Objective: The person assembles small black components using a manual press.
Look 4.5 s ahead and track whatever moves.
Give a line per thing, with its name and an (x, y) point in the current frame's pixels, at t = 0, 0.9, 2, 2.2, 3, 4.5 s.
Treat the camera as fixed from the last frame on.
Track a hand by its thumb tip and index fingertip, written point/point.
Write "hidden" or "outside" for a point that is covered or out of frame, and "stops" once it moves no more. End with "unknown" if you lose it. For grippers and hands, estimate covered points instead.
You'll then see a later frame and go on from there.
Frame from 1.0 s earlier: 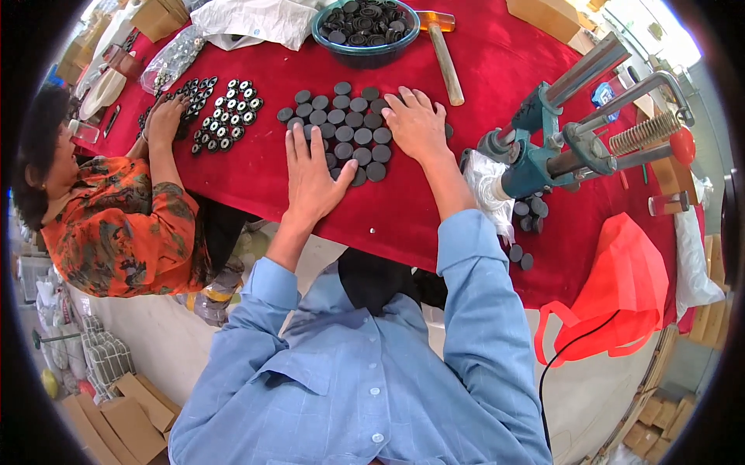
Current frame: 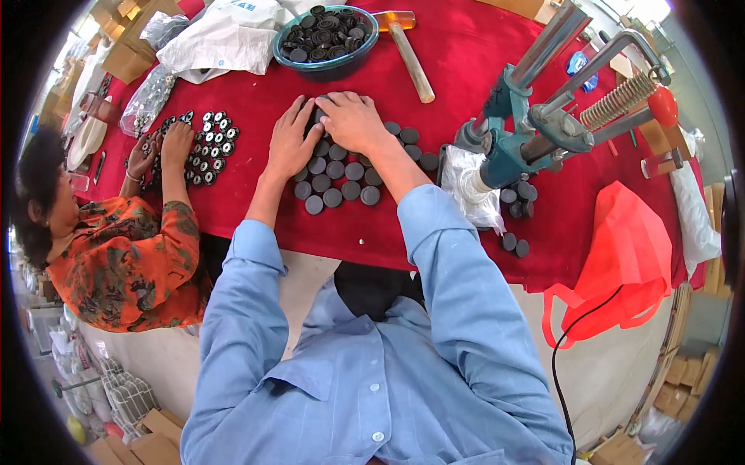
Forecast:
black round button: hidden hidden (456, 182) (462, 181) hidden (494, 176)
press lever with red knob: (620, 126) (620, 126) (620, 126) (620, 126) (604, 226) (619, 185)
left hand: (317, 124)/(308, 98) (400, 182)/(405, 154) (459, 193)/(451, 161) (464, 193)/(456, 156) (468, 194)/(459, 152) (471, 192)/(460, 150)
right hand: (325, 120)/(320, 99) (425, 184)/(425, 150) (549, 215)/(552, 201) (641, 177)/(637, 151) (650, 263)/(633, 232) (694, 160)/(649, 128)

